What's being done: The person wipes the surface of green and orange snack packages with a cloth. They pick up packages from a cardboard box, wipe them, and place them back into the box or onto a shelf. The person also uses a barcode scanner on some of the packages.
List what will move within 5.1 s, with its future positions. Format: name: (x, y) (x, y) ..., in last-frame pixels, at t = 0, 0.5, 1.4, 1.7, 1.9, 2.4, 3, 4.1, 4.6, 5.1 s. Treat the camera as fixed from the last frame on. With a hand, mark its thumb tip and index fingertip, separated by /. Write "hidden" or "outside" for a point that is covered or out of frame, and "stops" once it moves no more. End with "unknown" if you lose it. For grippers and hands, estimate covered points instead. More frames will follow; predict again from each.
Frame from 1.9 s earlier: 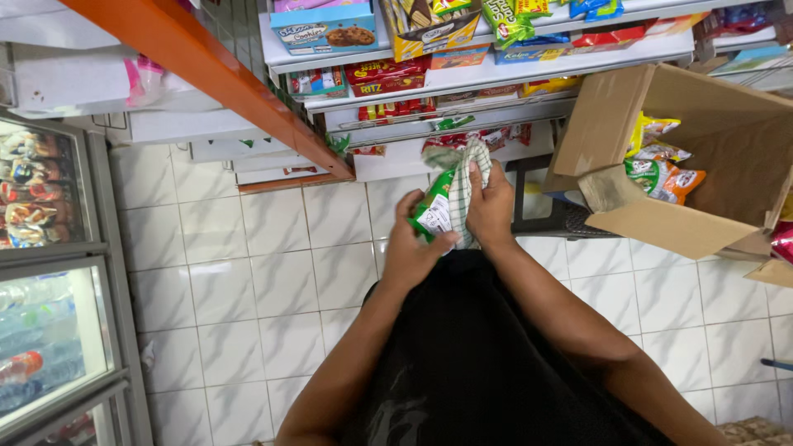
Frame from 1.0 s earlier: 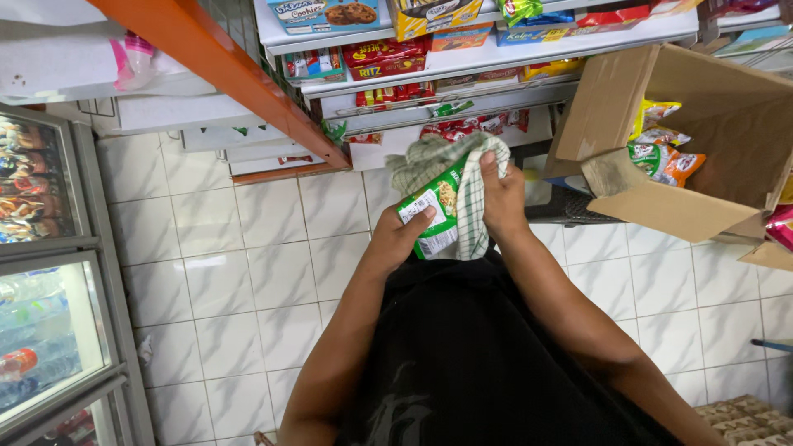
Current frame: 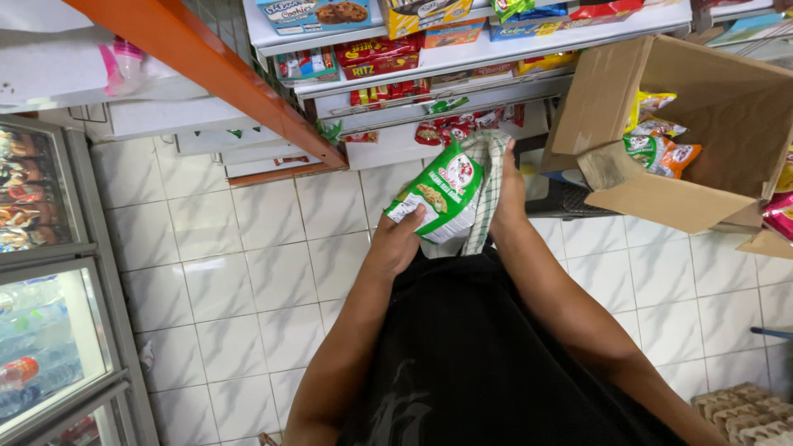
green and white snack packet: (441, 195) (388, 167) (425, 201) (430, 218) (442, 220) (390, 192) (397, 189) (404, 182) (509, 202) (549, 183)
checked cloth: (487, 186) (454, 154) (471, 175) (466, 183) (472, 178) (443, 142) (472, 188) (450, 201) (561, 161) (599, 204)
left hand: (422, 209)/(429, 183) (375, 188)/(379, 167) (425, 242)/(431, 211) (439, 210)/(440, 190) (446, 217)/(446, 194) (395, 187)/(397, 177) (355, 188)/(372, 182) (367, 189)/(394, 169) (518, 206)/(518, 189) (544, 170)/(536, 168)
right hand: (515, 144)/(479, 146) (443, 189)/(450, 168) (450, 186)/(461, 154) (451, 174)/(454, 165) (484, 152)/(470, 167) (435, 194)/(433, 178) (492, 151)/(472, 163) (474, 162)/(449, 166) (556, 205)/(549, 188) (639, 173)/(608, 181)

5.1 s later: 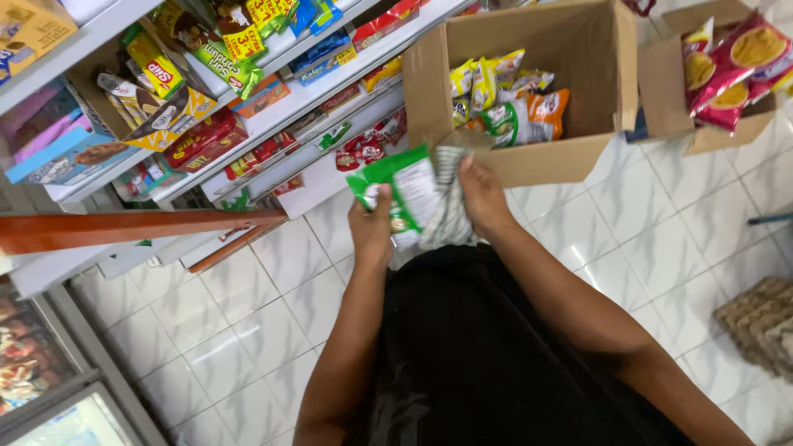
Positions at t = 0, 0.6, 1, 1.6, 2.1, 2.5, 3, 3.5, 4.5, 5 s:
green and white snack packet: (399, 193) (456, 195) (413, 230) (471, 166) (578, 124) (600, 100) (599, 107) (608, 94) (426, 253) (356, 394)
checked cloth: (450, 198) (477, 185) (455, 226) (527, 186) (424, 232) stops
black barcode scanner: hidden hidden hidden hidden hidden hidden hidden (585, 58) (478, 186) (391, 325)
left hand: (384, 185)/(386, 181) (438, 188)/(456, 175) (379, 231)/(390, 219) (436, 140)/(449, 133) (555, 92)/(552, 100) (583, 83)/(562, 96) (578, 95)/(559, 108) (585, 79)/(567, 100) (398, 277)/(395, 271) (341, 436)/(340, 426)
right hand: (465, 163)/(447, 176) (483, 168)/(459, 176) (472, 239)/(453, 236) (543, 177)/(536, 174) (646, 73)/(641, 73) (580, 73)/(583, 73) (558, 88)/(570, 68) (580, 65)/(585, 51) (518, 211)/(491, 193) (428, 322)/(409, 319)

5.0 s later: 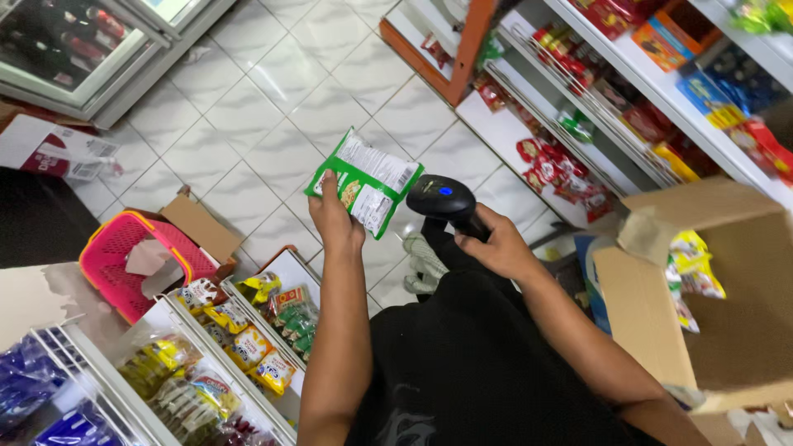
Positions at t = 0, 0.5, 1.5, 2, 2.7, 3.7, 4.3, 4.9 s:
green and white snack packet: (365, 182) (346, 94) outside outside outside (479, 274) (604, 392) outside
black barcode scanner: (449, 204) (392, 24) outside outside outside (480, 314) outside outside
left hand: (328, 173)/(332, 171) (312, 85)/(315, 84) outside outside outside (502, 273)/(502, 276) (626, 392)/(632, 388) outside
right hand: (459, 241)/(456, 222) (427, 130)/(428, 110) outside outside outside (415, 298)/(414, 302) (552, 437)/(554, 439) outside

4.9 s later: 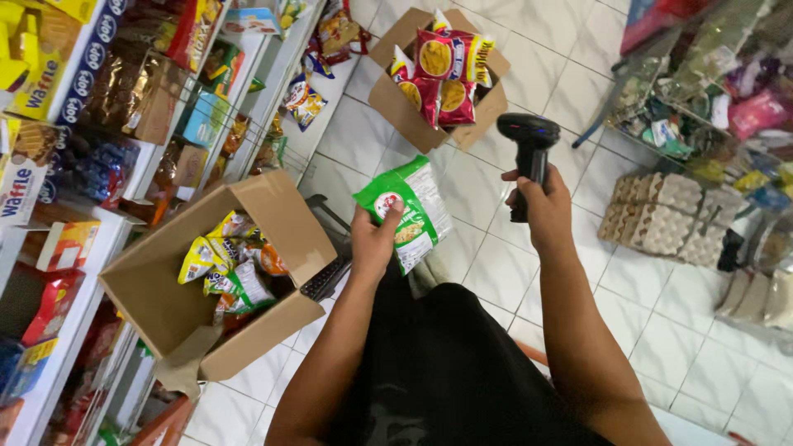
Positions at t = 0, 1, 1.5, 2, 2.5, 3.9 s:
green and white snack packet: (406, 212) (335, 93) (367, 215) (320, 49) (311, 0) (222, 253)
black barcode scanner: (529, 149) (401, 129) (333, 189) (331, 228) stops
left hand: (398, 204)/(388, 191) (334, 100)/(312, 107) (365, 227)/(356, 242) (352, 67)/(317, 64) outside/(279, 11) (194, 267)/(176, 267)
right hand: (522, 183)/(523, 167) (418, 94)/(391, 88) (335, 161)/(329, 161) (340, 67)/(324, 67) outside (223, 233)/(189, 219)

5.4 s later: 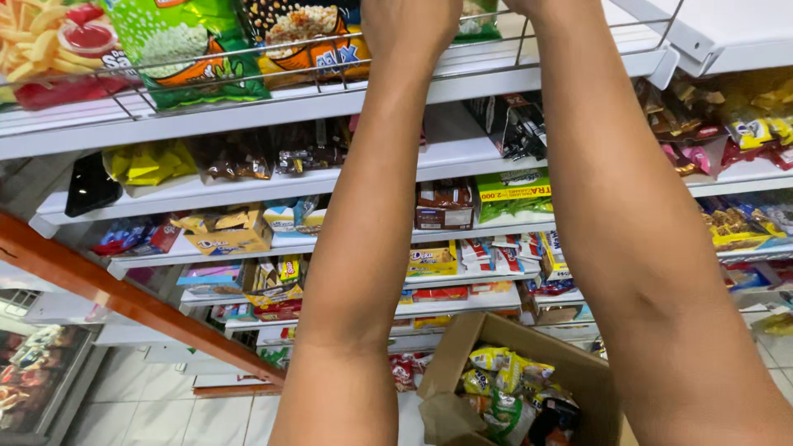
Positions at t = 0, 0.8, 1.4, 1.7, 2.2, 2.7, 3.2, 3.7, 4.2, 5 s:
green and white snack packet: (508, 416) (508, 416) (508, 416) (508, 416) (563, 409) outside outside outside outside outside

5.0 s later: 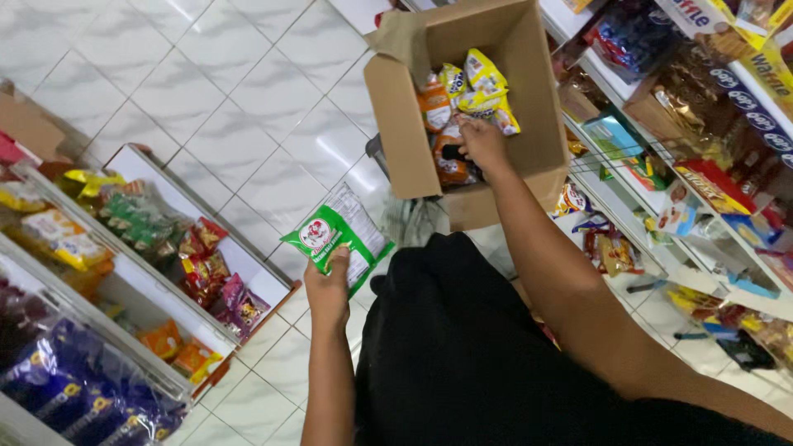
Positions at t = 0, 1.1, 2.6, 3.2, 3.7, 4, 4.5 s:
green and white snack packet: (338, 240) (360, 197) outside outside (165, 222) (252, 244) (330, 283)
checked cloth: (415, 221) (415, 221) (415, 221) (213, 282) (251, 170) (298, 183) (378, 281)
left hand: (344, 250)/(342, 241) (363, 211)/(361, 204) outside outside (166, 230)/(178, 219) (262, 272)/(270, 266) (349, 295)/(353, 278)
right hand: (455, 121)/(454, 134) (479, 158)/(495, 153) unknown

